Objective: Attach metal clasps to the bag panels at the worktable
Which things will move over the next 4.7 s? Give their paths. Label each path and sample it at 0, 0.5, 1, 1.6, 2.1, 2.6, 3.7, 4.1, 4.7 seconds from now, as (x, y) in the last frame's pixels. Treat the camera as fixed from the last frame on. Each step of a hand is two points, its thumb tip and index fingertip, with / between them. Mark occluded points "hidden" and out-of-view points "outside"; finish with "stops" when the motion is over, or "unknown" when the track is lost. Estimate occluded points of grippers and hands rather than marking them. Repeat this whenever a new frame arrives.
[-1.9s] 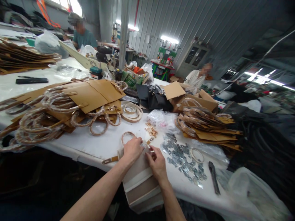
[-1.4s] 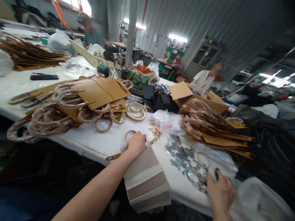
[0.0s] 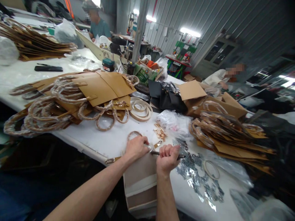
black adjustable wrench: (168, 155) (164, 156) (158, 147) (162, 142) (155, 137) (160, 146) (162, 169) (161, 166) (155, 162)
left hand: (148, 148)/(148, 145) (147, 149)/(148, 145) (149, 153)/(148, 145) (153, 159)/(147, 145) (152, 158)/(147, 145) (153, 159)/(147, 144) (150, 159)/(148, 144) (134, 156)/(131, 147) (128, 163)/(128, 156)
right hand: (178, 145)/(171, 157) (167, 147)/(162, 158) (154, 137)/(152, 147) (168, 133)/(168, 139) (155, 125)/(157, 137) (168, 137)/(165, 145) (163, 155)/(163, 169) (158, 153)/(159, 165) (153, 148)/(155, 160)

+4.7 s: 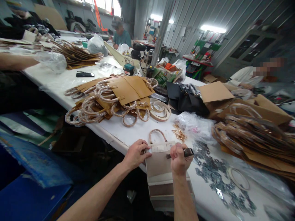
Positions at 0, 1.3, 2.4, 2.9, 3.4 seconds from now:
beige bag panel with handle: (163, 174) (163, 174) (169, 175) (161, 176) (171, 174)
black adjustable wrench: (182, 153) (173, 151) (155, 150) (155, 143) (147, 140)
left hand: (151, 156)/(151, 149) (151, 153)/(151, 150) (152, 158)/(154, 149) (155, 161)/(154, 147) (154, 160)/(154, 148)
right hand: (178, 143)/(179, 155) (171, 144)/(171, 154) (162, 146)/(158, 157) (169, 134)/(168, 147) (153, 130)/(154, 140)

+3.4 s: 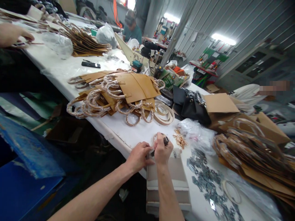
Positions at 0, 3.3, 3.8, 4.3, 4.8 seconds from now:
black adjustable wrench: (160, 146) hidden outside stops
white tape strip: hidden (109, 163) (138, 167) (140, 180) (139, 179)
left hand: (154, 164)/(155, 151) (109, 165)/(109, 168) (135, 178)/(144, 164) (142, 172)/(134, 180) (137, 183)/(145, 178)
right hand: (160, 133)/(158, 144) (135, 189)/(130, 186) (137, 179)/(138, 178) (145, 192)/(144, 196) (183, 154)/(181, 155)

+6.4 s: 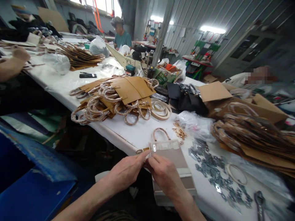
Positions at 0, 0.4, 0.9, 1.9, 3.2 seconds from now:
beige bag panel with handle: (174, 167) (174, 167) (172, 168) (163, 160) (164, 163)
white tape strip: (147, 157) (121, 178) (114, 159) (92, 164) (106, 150)
left hand: (142, 165)/(151, 155) (136, 157)/(137, 164) (113, 158)/(126, 154) (104, 140)/(98, 130) unknown
right hand: (146, 162)/(147, 166) (146, 181)/(143, 184) (158, 146)/(157, 148) (158, 147)/(160, 147) (164, 150)/(166, 147)

